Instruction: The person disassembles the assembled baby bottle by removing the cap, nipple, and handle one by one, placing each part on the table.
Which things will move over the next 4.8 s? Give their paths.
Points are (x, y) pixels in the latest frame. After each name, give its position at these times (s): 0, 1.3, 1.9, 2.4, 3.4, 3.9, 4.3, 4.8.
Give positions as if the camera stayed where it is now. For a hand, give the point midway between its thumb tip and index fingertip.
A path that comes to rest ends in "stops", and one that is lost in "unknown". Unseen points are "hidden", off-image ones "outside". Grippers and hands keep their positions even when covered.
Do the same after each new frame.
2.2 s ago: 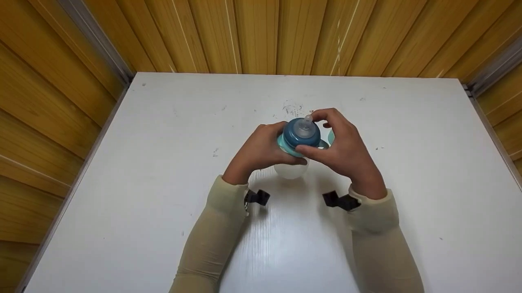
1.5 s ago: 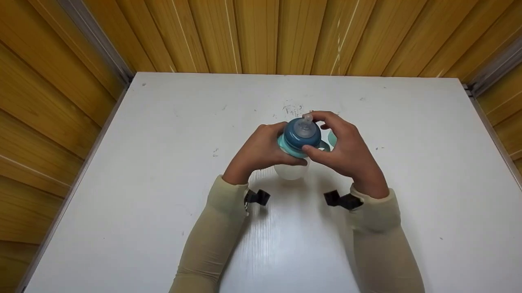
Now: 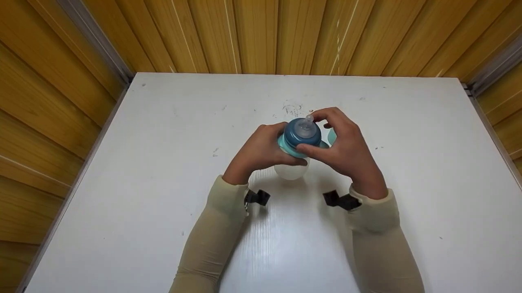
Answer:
blue collar with clear nipple: (303, 133) (303, 133) (303, 133) (304, 135) (305, 134) (308, 130) (313, 126) (317, 123)
clear baby bottle with teal handle: (293, 157) (293, 157) (294, 157) (294, 158) (294, 158) (290, 154) (288, 151) (284, 150)
left hand: (308, 150) (308, 149) (308, 150) (309, 151) (310, 151) (305, 148) (302, 147) (298, 146)
right hand: (308, 137) (307, 136) (308, 138) (307, 139) (309, 136) (312, 132) (317, 128) (323, 125)

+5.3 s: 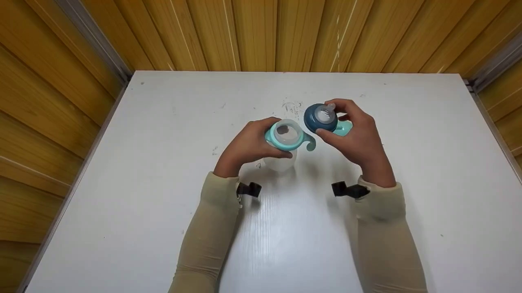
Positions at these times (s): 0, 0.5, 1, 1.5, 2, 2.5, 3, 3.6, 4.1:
blue collar with clear nipple: (321, 118) (321, 118) (320, 121) (319, 124) (317, 126) (317, 129) (317, 130) (316, 133) (315, 134)
right hand: (326, 120) (327, 120) (326, 123) (324, 126) (323, 130) (323, 132) (322, 134) (321, 137) (320, 140)

